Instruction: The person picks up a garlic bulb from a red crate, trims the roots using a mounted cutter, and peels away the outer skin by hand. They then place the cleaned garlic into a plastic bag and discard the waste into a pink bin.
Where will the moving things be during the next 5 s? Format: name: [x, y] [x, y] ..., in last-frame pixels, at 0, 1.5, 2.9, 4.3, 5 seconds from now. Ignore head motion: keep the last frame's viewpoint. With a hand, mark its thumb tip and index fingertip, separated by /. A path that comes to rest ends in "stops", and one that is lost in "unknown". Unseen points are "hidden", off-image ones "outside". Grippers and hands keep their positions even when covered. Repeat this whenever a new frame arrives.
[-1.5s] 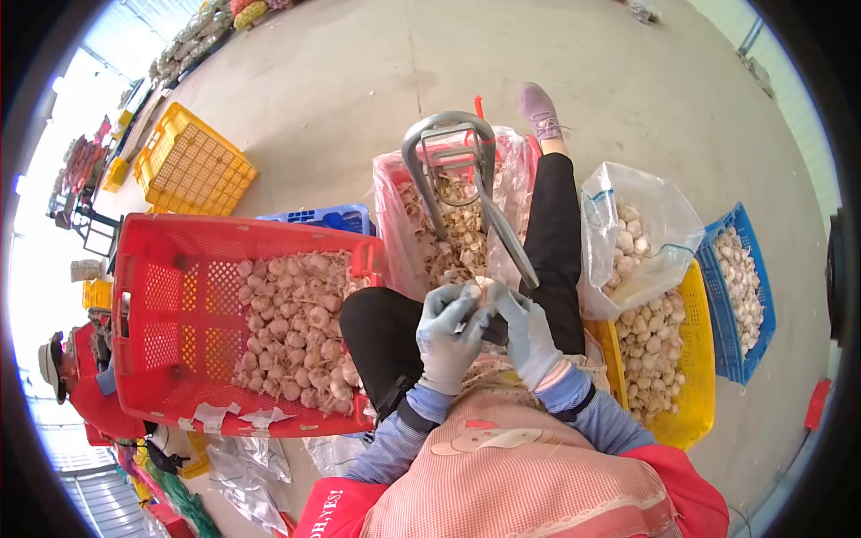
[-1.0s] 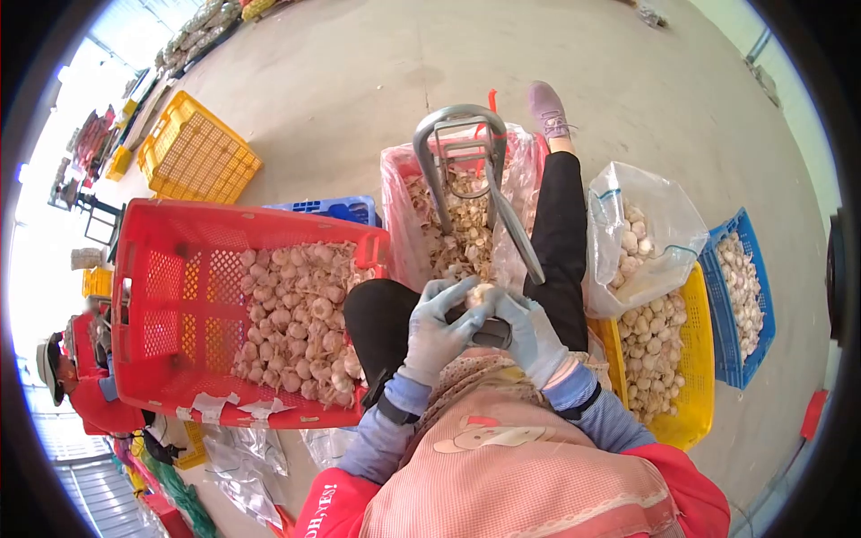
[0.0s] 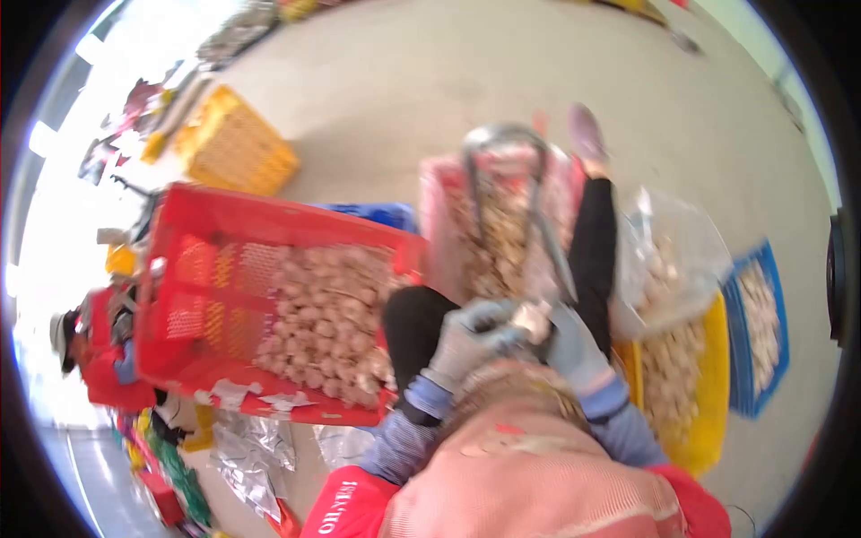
large white garlic bulb: hidden hidden hidden [484, 290] [495, 273]
garlic bulb with stem: hidden hidden hidden [470, 358] [491, 330]
metal cutter lever: [553, 256] [553, 256] [547, 231] [550, 252] [546, 231]
left hand: [520, 334]/[515, 309] [549, 330]/[547, 299] [372, 343]/[354, 338] [450, 295]/[472, 286] [503, 295]/[492, 254]
right hand: [546, 308]/[529, 313] [568, 319]/[561, 305] [562, 267]/[559, 254] [485, 311]/[492, 267] [551, 260]/[560, 234]

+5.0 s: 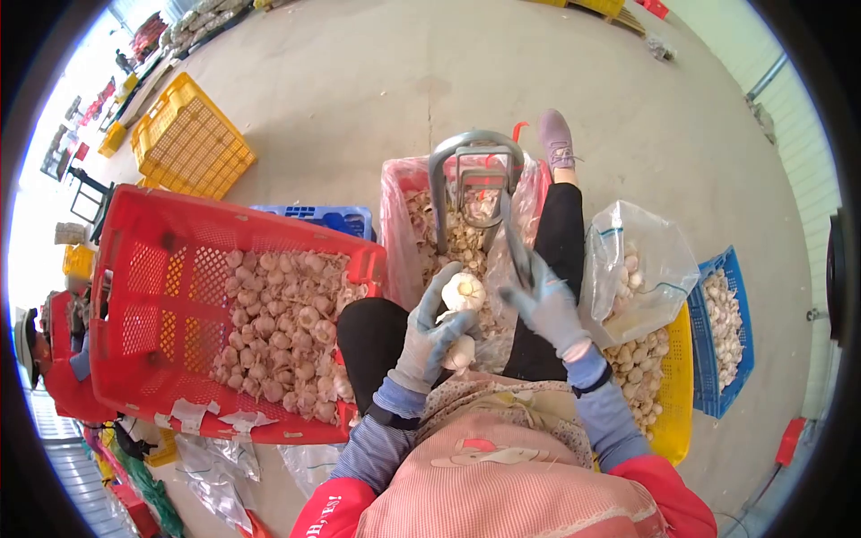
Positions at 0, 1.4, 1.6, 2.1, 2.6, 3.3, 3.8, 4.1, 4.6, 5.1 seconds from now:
large white garlic bulb: [463, 293] [486, 244] [502, 279] [491, 316] [492, 341] [488, 349] [470, 273] [470, 250] [490, 338] [486, 337]
garlic bulb with stem: [459, 354] [486, 299] [482, 340] hidden hidden hidden hidden hidden hidden hidden
left hand: [472, 319]/[458, 272] [464, 245]/[496, 246] [481, 284]/[495, 291] [500, 342]/[488, 292] [497, 360]/[495, 340] [502, 356]/[503, 345] [490, 273]/[477, 268] [489, 250]/[479, 250] [494, 348]/[503, 301] [486, 357]/[473, 323]
right hand: [521, 279]/[531, 251] [517, 283]/[528, 251] [517, 305]/[527, 261] [506, 321]/[500, 295] [508, 346]/[497, 329] [526, 292]/[531, 292] [543, 291]/[532, 265] [524, 297]/[534, 263] [512, 317]/[495, 326] [513, 337]/[502, 323]

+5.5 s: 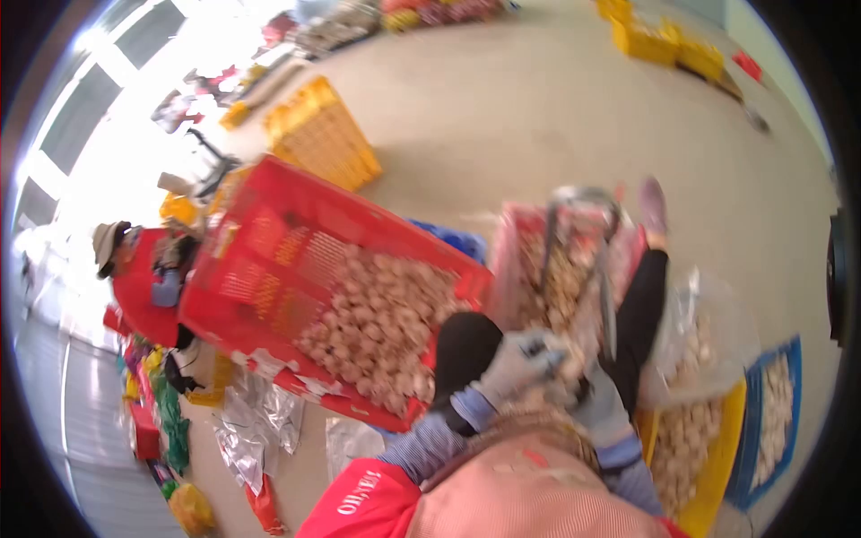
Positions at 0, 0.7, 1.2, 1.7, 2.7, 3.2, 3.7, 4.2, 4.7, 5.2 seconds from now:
large white garlic bulb: [568, 360] [642, 337] hidden hidden hidden hidden hidden hidden hidden hidden
garlic bulb with stem: hidden [521, 377] [551, 368] [573, 357] [576, 358] [537, 378] [536, 407] [536, 425] [505, 408] [541, 312]
left hand: [557, 350]/[558, 347] [526, 328]/[536, 331] [544, 314]/[553, 309] [561, 352]/[557, 334] [575, 372]/[578, 340] [546, 381]/[536, 354] [525, 394]/[534, 373] [539, 437]/[544, 392] [508, 415]/[510, 371] [549, 321]/[539, 297]
right hand: [593, 352]/[569, 361] [654, 345]/[651, 333] [588, 373]/[580, 355] [572, 362]/[573, 349] [588, 368]/[582, 375] [566, 348]/[568, 338] [546, 415]/[539, 398] [565, 416]/[555, 423] [564, 403]/[579, 381] [600, 307]/[607, 302]

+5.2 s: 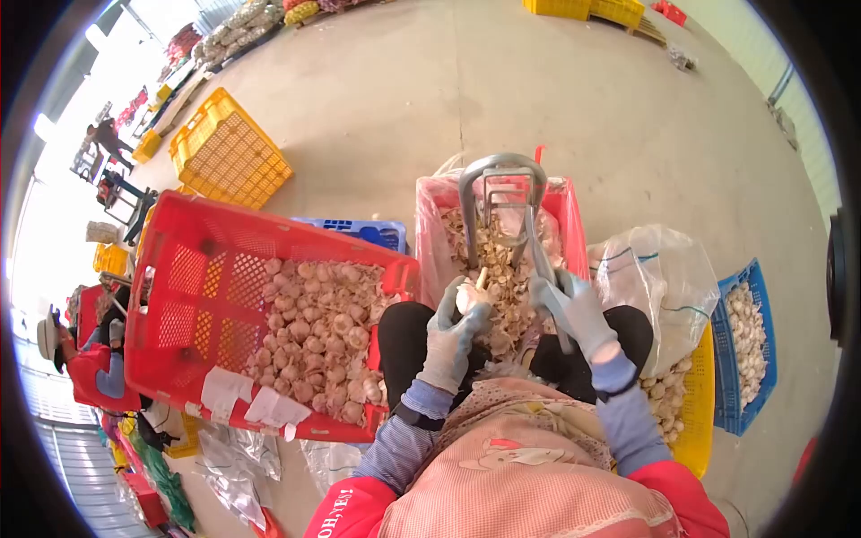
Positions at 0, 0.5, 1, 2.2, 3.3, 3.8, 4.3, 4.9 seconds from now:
garlic bulb with stem: [472, 299] [495, 263] [508, 319] [513, 347] [497, 323] [494, 271] [508, 264] [502, 291]
left hand: [482, 307]/[467, 281] [504, 271]/[494, 250] [510, 340]/[496, 281] [510, 363]/[503, 318] [490, 326]/[488, 293] [506, 287]/[487, 256] [517, 274]/[500, 258] [511, 305]/[499, 278]
right hand: [535, 283]/[543, 273] [542, 287]/[536, 284] [520, 313]/[518, 291] [509, 343]/[508, 337] [504, 354]/[522, 293] [545, 290]/[538, 291] [550, 290]/[545, 289] [540, 302]/[541, 279]

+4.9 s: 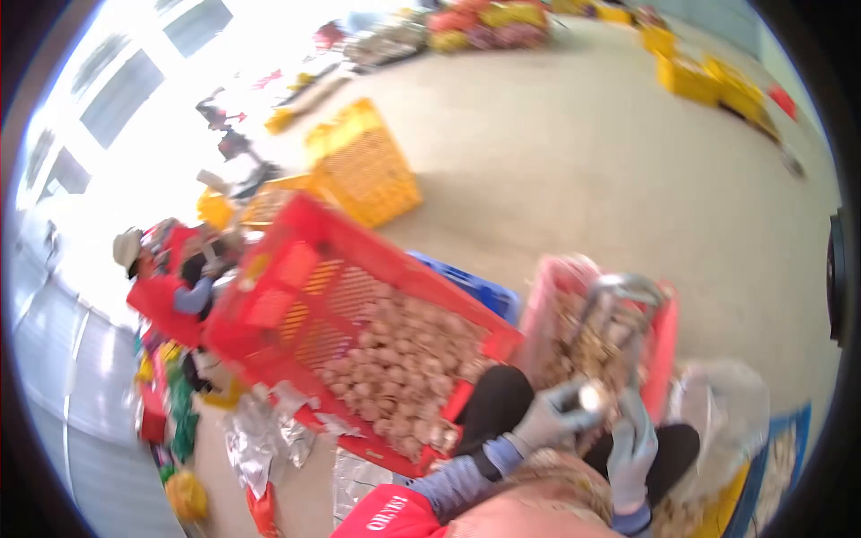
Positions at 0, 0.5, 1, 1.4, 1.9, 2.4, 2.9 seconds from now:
garlic bulb with stem: [592, 397] [604, 444] [606, 467] [597, 467] [601, 461] [606, 455] [611, 449]
left hand: [596, 412]/[593, 383] [596, 455]/[598, 419] [605, 476]/[614, 450] [595, 493]/[611, 447] [574, 453]/[577, 438] [568, 467]/[573, 453] [598, 464]/[607, 423]
right hand: [621, 420]/[628, 399] [624, 440]/[603, 436] [628, 446]/[601, 471] [624, 443]/[602, 444] [604, 453]/[610, 437] [589, 455]/[582, 449] [643, 442]/[602, 444]

